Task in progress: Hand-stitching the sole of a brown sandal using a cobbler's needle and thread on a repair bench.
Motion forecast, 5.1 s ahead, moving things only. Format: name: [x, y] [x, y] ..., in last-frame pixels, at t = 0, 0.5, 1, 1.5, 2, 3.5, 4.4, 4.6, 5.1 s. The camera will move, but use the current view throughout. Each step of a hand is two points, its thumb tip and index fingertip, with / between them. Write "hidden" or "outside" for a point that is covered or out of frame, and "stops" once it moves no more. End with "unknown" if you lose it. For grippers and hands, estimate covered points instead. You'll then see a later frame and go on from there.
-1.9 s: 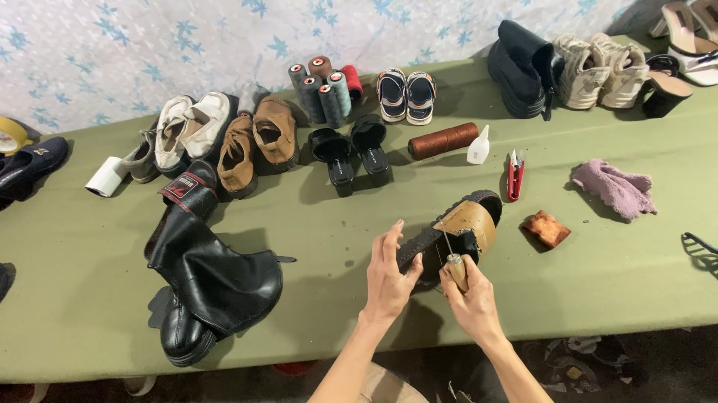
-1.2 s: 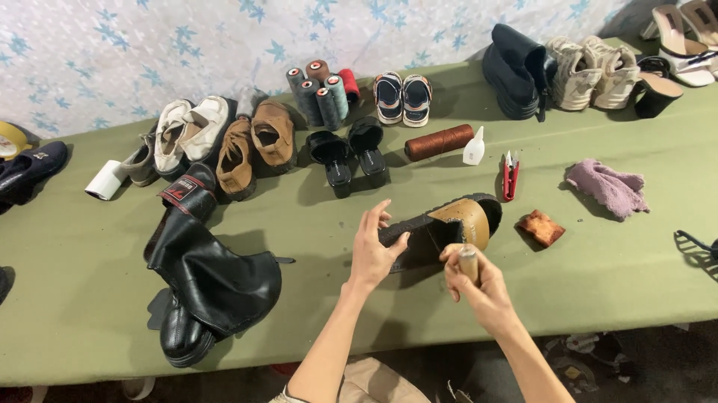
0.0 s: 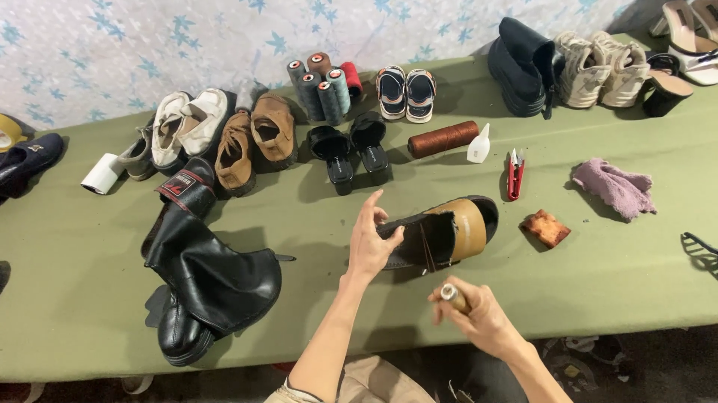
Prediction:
brown-strap sandal with black sole: [435, 235] [433, 236] [426, 237] [425, 236] [418, 242] [440, 242] [447, 253] [447, 250] [444, 244]
wooden-handled cobbler's awl: [451, 294] [452, 290] [443, 282] [409, 303] [420, 219] [469, 268] [473, 297] [474, 295] [466, 277]
strand of brown stitching thread: [427, 253] [424, 250] [423, 251] hidden hidden [341, 264] stops
left hand: [400, 230]/[382, 194] [403, 233]/[384, 197] [396, 229]/[383, 205] [406, 246]/[398, 251] [395, 240]/[390, 247] [409, 253]/[399, 224] [416, 270]/[411, 249] [419, 264]/[413, 253] [417, 253]/[417, 247]
right hand: [437, 303]/[438, 309] [435, 300]/[423, 296] [432, 285]/[417, 282] [418, 317]/[398, 292] [424, 233]/[417, 207] [463, 261]/[464, 248] [464, 286]/[466, 279] [466, 284]/[467, 276] [464, 270]/[464, 262]

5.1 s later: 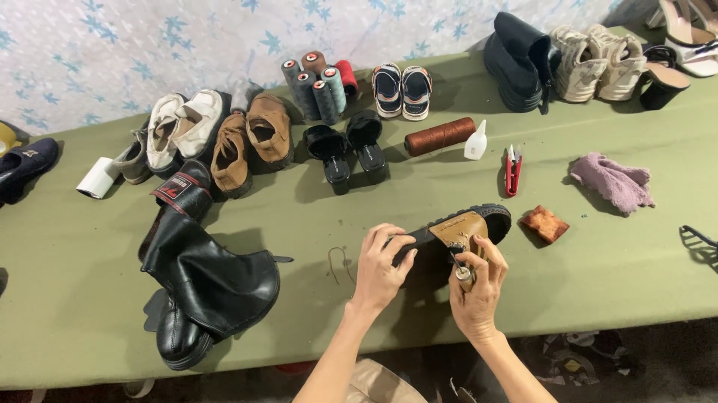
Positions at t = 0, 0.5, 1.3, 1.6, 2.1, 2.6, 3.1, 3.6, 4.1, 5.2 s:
wooden-handled cobbler's awl: [462, 272] [455, 265] [444, 266] [444, 267] [445, 265] [444, 266] [444, 267] [443, 266] [444, 264] [450, 265]
strand of brown stitching thread: [337, 261] [337, 261] [337, 261] [337, 260] [336, 259] [335, 259] [374, 228] [362, 232] [348, 231] [334, 274]
left hand: [412, 249]/[412, 243] [418, 240]/[421, 229] [407, 217]/[410, 224] [412, 220]/[413, 228] [402, 213]/[406, 220] [388, 213]/[390, 207] [350, 220]/[351, 213] [331, 228]/[331, 222] [307, 233]/[301, 227] [401, 236]/[399, 234]
right hand: [460, 266]/[460, 257] [462, 267]/[455, 248] [454, 268]/[447, 249] stops

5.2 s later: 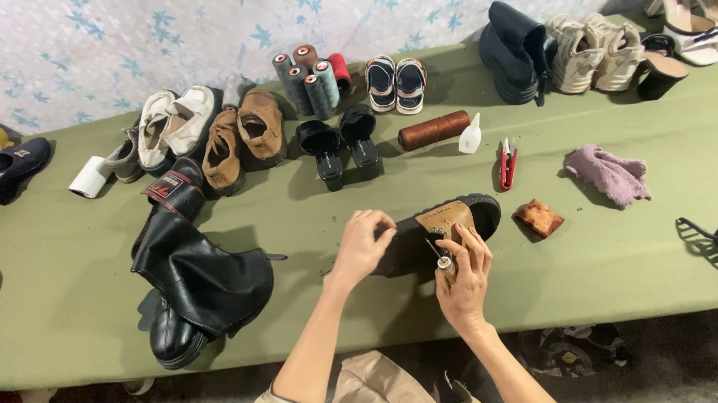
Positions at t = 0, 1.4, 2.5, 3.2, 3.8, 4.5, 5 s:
brown-strap sandal with black sole: [429, 235] [435, 249] [415, 229] stops
wooden-handled cobbler's awl: [444, 262] [463, 280] [425, 256] [476, 257] [481, 256] [474, 259] [476, 260]
strand of brown stitching thread: [328, 272] [328, 272] [328, 272] [369, 213] [364, 219] [368, 215] [329, 244]
left hand: [394, 233]/[393, 231] [381, 281]/[374, 266] [362, 228]/[358, 222] [387, 234]/[388, 241] [342, 217]/[345, 213] [364, 233]/[367, 229] [390, 226]/[388, 219]
right hand: [444, 265]/[439, 245] [462, 282]/[458, 272] [425, 266]/[419, 253] [465, 258]/[459, 254] [471, 262]/[473, 252] stops

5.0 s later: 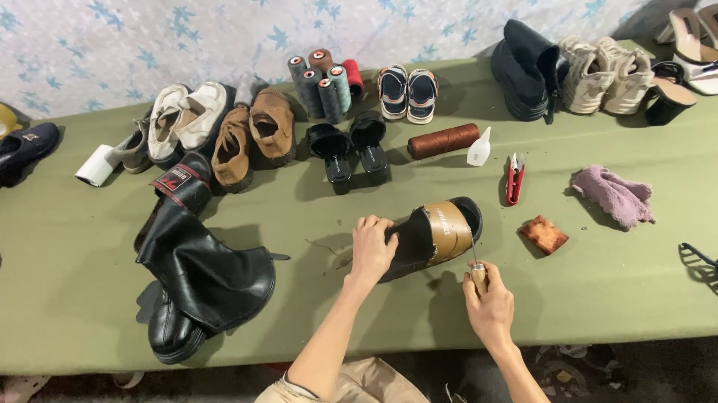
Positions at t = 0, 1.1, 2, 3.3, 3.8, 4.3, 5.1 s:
brown-strap sandal with black sole: [421, 237] [421, 240] [437, 238] stops
wooden-handled cobbler's awl: [478, 273] [453, 272] [479, 256] [477, 263] stops
strand of brown stitching thread: [332, 249] [369, 238] [429, 259] [417, 270] [395, 273] [374, 281] [347, 281]
left hand: [394, 234]/[392, 227] [397, 272]/[399, 274] [422, 290]/[427, 285] [408, 309]/[408, 311] [374, 308]/[374, 310] [346, 300]/[347, 303] [311, 293]/[315, 297]
right hand: [470, 278]/[472, 269] [443, 274]/[453, 259] [451, 254]/[486, 236] [443, 263]/[483, 244] stops

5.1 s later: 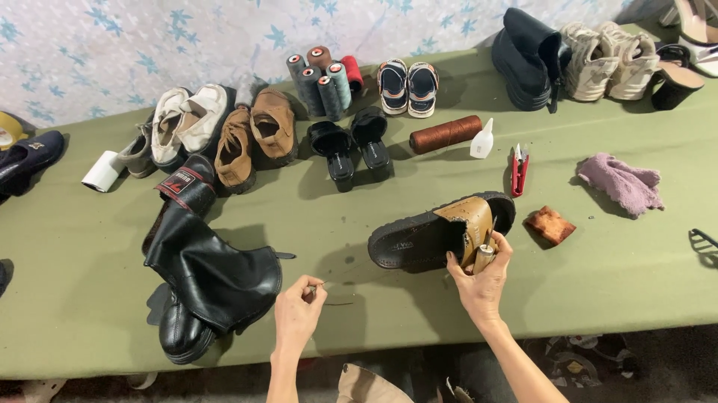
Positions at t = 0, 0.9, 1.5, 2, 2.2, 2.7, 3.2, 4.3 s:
strand of brown stitching thread: [353, 276] [336, 258] [325, 257] [322, 252] [322, 268] [327, 268] [315, 269] [391, 184]
left hand: [318, 290]/[323, 293] [293, 282]/[297, 284] [281, 277]/[286, 277] [266, 266]/[268, 260] [286, 252]/[283, 235] [431, 205]/[429, 207] [429, 204]/[423, 208] [354, 158]/[355, 165]

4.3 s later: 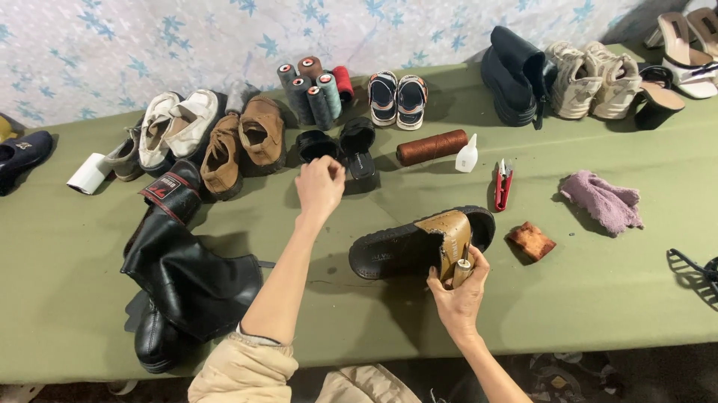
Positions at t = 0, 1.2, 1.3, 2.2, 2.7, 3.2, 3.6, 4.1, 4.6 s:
wooden-handled cobbler's awl: [462, 270] [460, 271] [460, 271] [458, 274] [458, 275] [464, 274] [427, 262] [415, 246] [415, 242]
strand of brown stitching thread: [376, 196] [317, 281] stops
left hand: [339, 170]/[339, 176] [405, 243]/[407, 231] [405, 244]/[407, 232] [403, 244]/[403, 234] [402, 246]/[405, 234] [401, 237]/[400, 228] [391, 231]/[395, 227] stops
right hand: [433, 272]/[467, 250] [428, 273]/[468, 249] [428, 271]/[469, 247] [429, 275]/[468, 248] [430, 276]/[467, 251] [449, 278]/[474, 255] [434, 284]/[427, 251] [420, 260]/[420, 245] [418, 253]/[419, 240]

